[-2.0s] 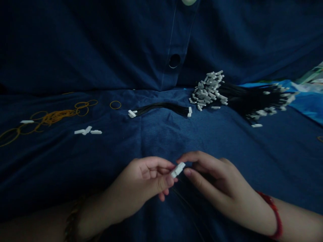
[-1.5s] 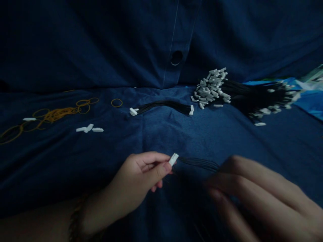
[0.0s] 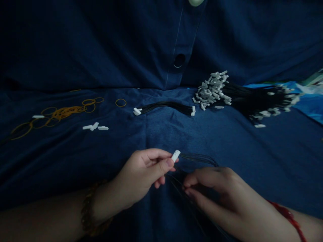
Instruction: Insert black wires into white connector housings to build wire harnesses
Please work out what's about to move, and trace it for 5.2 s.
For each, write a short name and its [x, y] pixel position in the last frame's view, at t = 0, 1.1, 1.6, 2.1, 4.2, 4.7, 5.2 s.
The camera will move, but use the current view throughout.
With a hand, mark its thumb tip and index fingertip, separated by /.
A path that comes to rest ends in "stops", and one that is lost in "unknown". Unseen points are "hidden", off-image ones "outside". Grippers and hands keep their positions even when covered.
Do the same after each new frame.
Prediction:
black wire harness with white connectors: [207, 171] [208, 172] [235, 182] [213, 170] hidden [273, 146] [297, 143]
orange rubber band: [21, 130] [21, 130] [21, 130] [21, 130] [21, 130] [21, 130] outside
left hand: [175, 159]/[177, 160] [175, 158]/[178, 160] [174, 163]/[175, 165] [177, 159]/[177, 161] [121, 108]/[131, 108] outside outside
right hand: [191, 193]/[185, 200] [190, 190]/[181, 189] unknown

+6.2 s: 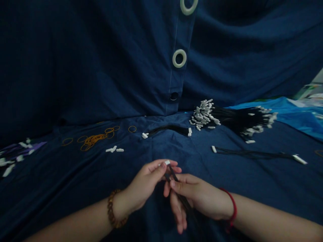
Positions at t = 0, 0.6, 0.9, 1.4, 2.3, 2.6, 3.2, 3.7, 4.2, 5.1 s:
black wire bundle with white connector: [182, 195] [196, 160] [186, 178] [167, 201] [161, 203] [164, 199] [167, 194] [167, 198] [169, 197] [172, 199]
white connector housing: [120, 150] [120, 150] [120, 150] [120, 150] [143, 134] [169, 163] [172, 165] [168, 167] [165, 165] [163, 167]
left hand: [167, 161]/[176, 163] [140, 149]/[146, 146] [144, 148]/[153, 145] [151, 158]/[157, 160] [148, 160]/[157, 161] [155, 162]/[163, 163] [158, 163]/[165, 163] [159, 165]/[165, 165] [163, 169]/[167, 176] [164, 167]/[165, 160]
right hand: [170, 178]/[165, 194] [229, 149]/[220, 165] [209, 178]/[201, 180] outside [139, 133]/[141, 134] [167, 168]/[167, 164] [173, 163]/[169, 169] [168, 170]/[166, 158] [169, 167]/[162, 162] [168, 166]/[165, 167]

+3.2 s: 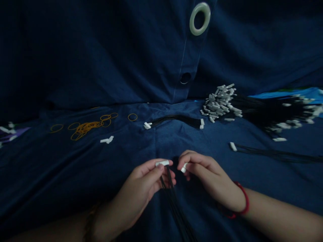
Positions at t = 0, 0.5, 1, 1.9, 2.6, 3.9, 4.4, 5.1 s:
black wire bundle with white connector: [178, 208] [178, 215] [180, 213] [185, 216] [182, 220] [192, 219] [194, 212] [186, 214]
white connector housing: [184, 167] [178, 170] [176, 169] [171, 170] [174, 171] [169, 166] [166, 167] [169, 171]
left hand: [165, 164]/[174, 163] [167, 167]/[174, 167] [171, 172]/[177, 182] [173, 170]/[173, 159] [172, 171]/[173, 162] [168, 168]/[171, 160] [165, 168]/[168, 159] [168, 172]/[171, 165]
right hand: [185, 165]/[180, 172] [178, 174]/[175, 157] [181, 171]/[172, 164] [179, 169]/[175, 170] [177, 173]/[174, 166] [172, 189]/[170, 192] [240, 169]/[244, 180] [182, 188]/[187, 197]

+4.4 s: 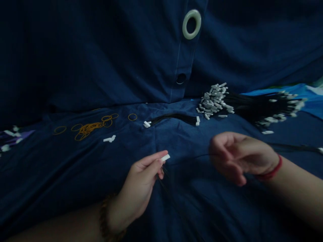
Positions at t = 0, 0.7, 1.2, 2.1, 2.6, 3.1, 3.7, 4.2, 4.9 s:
black wire bundle with white connector: [189, 192] [183, 196] [179, 192] [182, 194] [181, 193] [183, 196] [181, 194] [181, 195] [185, 195]
right hand: [224, 153]/[227, 161] [180, 175]/[184, 183] [182, 176]/[191, 183] [179, 170]/[180, 173] [192, 150]/[194, 153] unknown

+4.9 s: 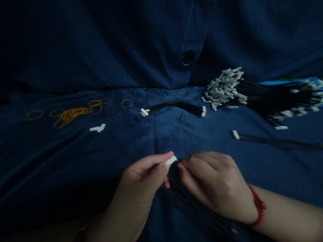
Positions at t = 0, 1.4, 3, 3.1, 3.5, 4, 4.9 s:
black wire bundle with white connector: [192, 206] [190, 210] [200, 206] [200, 205] [188, 204] [188, 205] [191, 206]
right hand: [183, 170]/[189, 179] [183, 186]/[179, 193] unknown

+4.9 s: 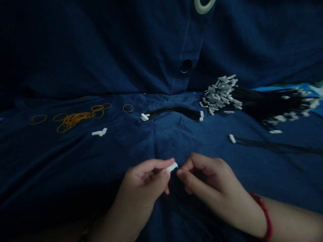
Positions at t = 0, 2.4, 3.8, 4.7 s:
black wire bundle with white connector: [189, 207] [195, 205] [198, 203] [199, 218]
white connector housing: [172, 167] [166, 160] [168, 161] [169, 162]
left hand: [170, 169]/[173, 162] [166, 161]/[168, 154] [168, 162]/[170, 156] [170, 164]/[173, 158]
right hand: [180, 172]/[184, 183] [210, 200]/[204, 208] [173, 190]/[169, 197] [178, 189]/[170, 195]

